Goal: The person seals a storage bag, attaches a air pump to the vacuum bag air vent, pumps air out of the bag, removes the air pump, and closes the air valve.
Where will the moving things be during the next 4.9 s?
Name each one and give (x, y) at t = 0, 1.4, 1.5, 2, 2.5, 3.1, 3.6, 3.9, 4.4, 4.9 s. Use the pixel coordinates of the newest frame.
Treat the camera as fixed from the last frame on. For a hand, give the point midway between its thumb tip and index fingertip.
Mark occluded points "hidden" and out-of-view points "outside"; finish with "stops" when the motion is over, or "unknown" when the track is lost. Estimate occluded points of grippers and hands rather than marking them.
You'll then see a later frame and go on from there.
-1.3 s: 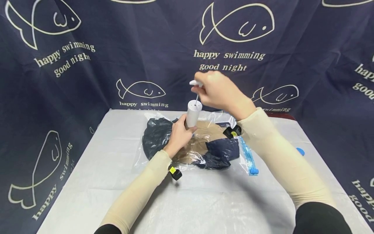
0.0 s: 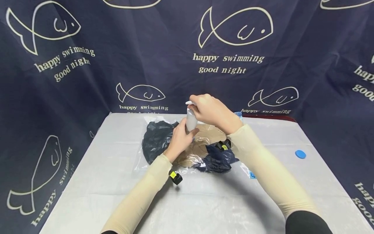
right hand: (195, 108) (194, 103) (194, 98) (197, 61) (193, 107) (193, 108) (194, 97) (197, 66) (194, 97) (194, 106)

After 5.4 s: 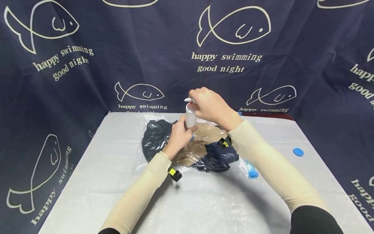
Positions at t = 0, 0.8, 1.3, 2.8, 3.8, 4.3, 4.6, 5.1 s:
right hand: (196, 103) (201, 75) (195, 104) (200, 68) (193, 107) (193, 107) (194, 95) (199, 60)

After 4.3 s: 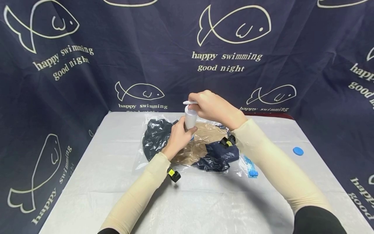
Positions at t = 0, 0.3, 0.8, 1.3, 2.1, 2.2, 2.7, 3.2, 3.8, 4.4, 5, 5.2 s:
right hand: (194, 107) (195, 94) (200, 59) (194, 102) (195, 108) (195, 107) (198, 73) (197, 75) (193, 107) (193, 106) (198, 77) (201, 61)

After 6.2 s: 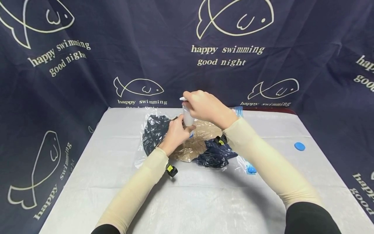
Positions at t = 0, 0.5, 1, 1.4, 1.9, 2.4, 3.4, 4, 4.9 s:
left hand: (196, 123) (195, 123) (195, 120) (196, 121) (195, 121) (195, 120) (193, 124) (185, 126) (173, 144)
right hand: (189, 104) (188, 103) (192, 101) (195, 85) (194, 74) (189, 102) (190, 109) (190, 111) (190, 114)

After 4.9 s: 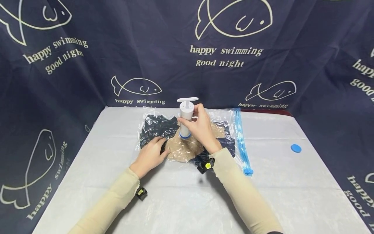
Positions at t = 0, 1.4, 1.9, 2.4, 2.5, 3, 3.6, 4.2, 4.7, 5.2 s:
left hand: (171, 145) (171, 148) (172, 148) (172, 147) (171, 148) (182, 129) (186, 123) stops

